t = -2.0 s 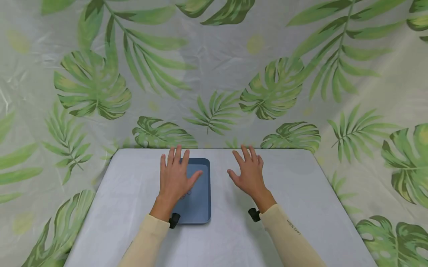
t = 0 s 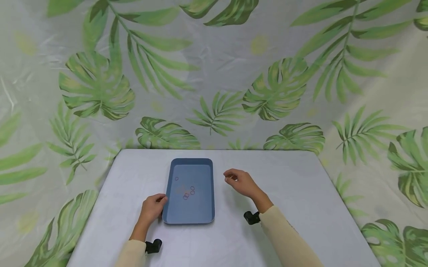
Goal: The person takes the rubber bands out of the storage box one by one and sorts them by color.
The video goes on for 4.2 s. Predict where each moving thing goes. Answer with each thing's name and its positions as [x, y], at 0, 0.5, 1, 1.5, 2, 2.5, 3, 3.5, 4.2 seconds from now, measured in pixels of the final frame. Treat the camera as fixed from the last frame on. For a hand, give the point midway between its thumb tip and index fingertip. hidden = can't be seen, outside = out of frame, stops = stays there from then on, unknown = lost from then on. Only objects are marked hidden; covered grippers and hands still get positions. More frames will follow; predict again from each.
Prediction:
small red rubber band: [193, 193] [193, 193] [193, 193] [193, 193] [193, 193] [193, 193] [192, 192] [192, 193] [196, 180]
right hand: [227, 177] [216, 177] [208, 182] [199, 185] [197, 189] [198, 190] [197, 191] [198, 191] [201, 180]

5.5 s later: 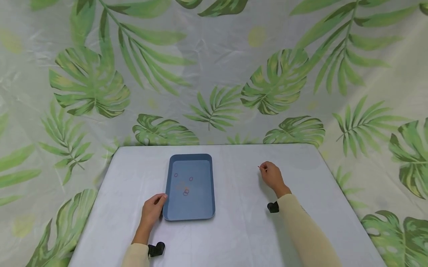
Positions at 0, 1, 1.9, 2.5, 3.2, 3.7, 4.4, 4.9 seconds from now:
small red rubber band: [259, 167] [270, 173] [266, 164] stops
right hand: [263, 168] [274, 175] [273, 175] [253, 168] [208, 171] [195, 181] [193, 175] [195, 176]

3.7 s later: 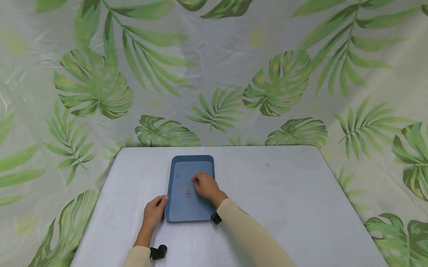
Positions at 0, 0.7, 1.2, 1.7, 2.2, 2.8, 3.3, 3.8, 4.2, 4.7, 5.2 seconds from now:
small red rubber band: [193, 179] [193, 179] [193, 179] [193, 179] [193, 180] [194, 173] [215, 161] [250, 164] [262, 166] [267, 172] [269, 171]
right hand: [197, 182] [195, 176] [197, 177] [196, 177] [197, 179] [199, 173] [221, 162] [255, 165] [267, 166] [271, 173] [273, 171]

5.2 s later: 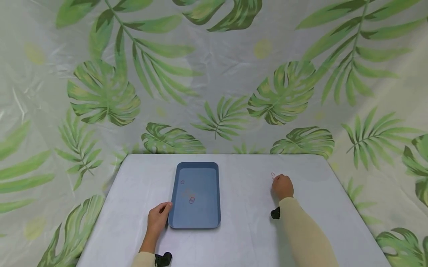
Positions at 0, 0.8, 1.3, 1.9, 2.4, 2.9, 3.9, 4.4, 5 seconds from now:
right hand: [279, 180] [281, 180] [266, 172] [216, 180] [201, 199] [195, 200] stops

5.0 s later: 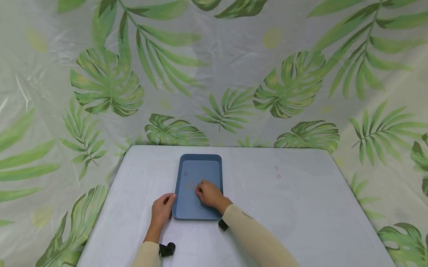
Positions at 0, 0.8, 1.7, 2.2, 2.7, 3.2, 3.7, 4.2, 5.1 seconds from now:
small red rubber band: [197, 193] [207, 183] [248, 169] [278, 167] [286, 173] stops
right hand: [201, 192] [209, 182] [251, 169] [280, 164] [287, 169] [289, 174] [288, 172] [286, 170] [213, 185]

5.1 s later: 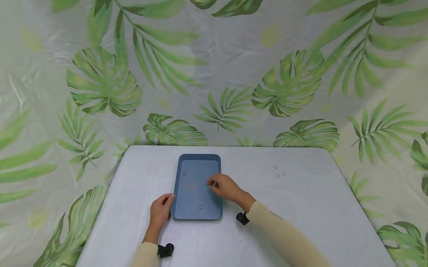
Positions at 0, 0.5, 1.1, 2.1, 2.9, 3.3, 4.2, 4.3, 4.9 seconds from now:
small red rubber band: [201, 207] [201, 207] [201, 207] [200, 205] [205, 194] [221, 180] [267, 175] [271, 173] [276, 173]
right hand: [212, 185] [203, 197] [203, 203] [204, 205] [208, 192] [223, 178] [269, 171] [273, 168] [279, 172]

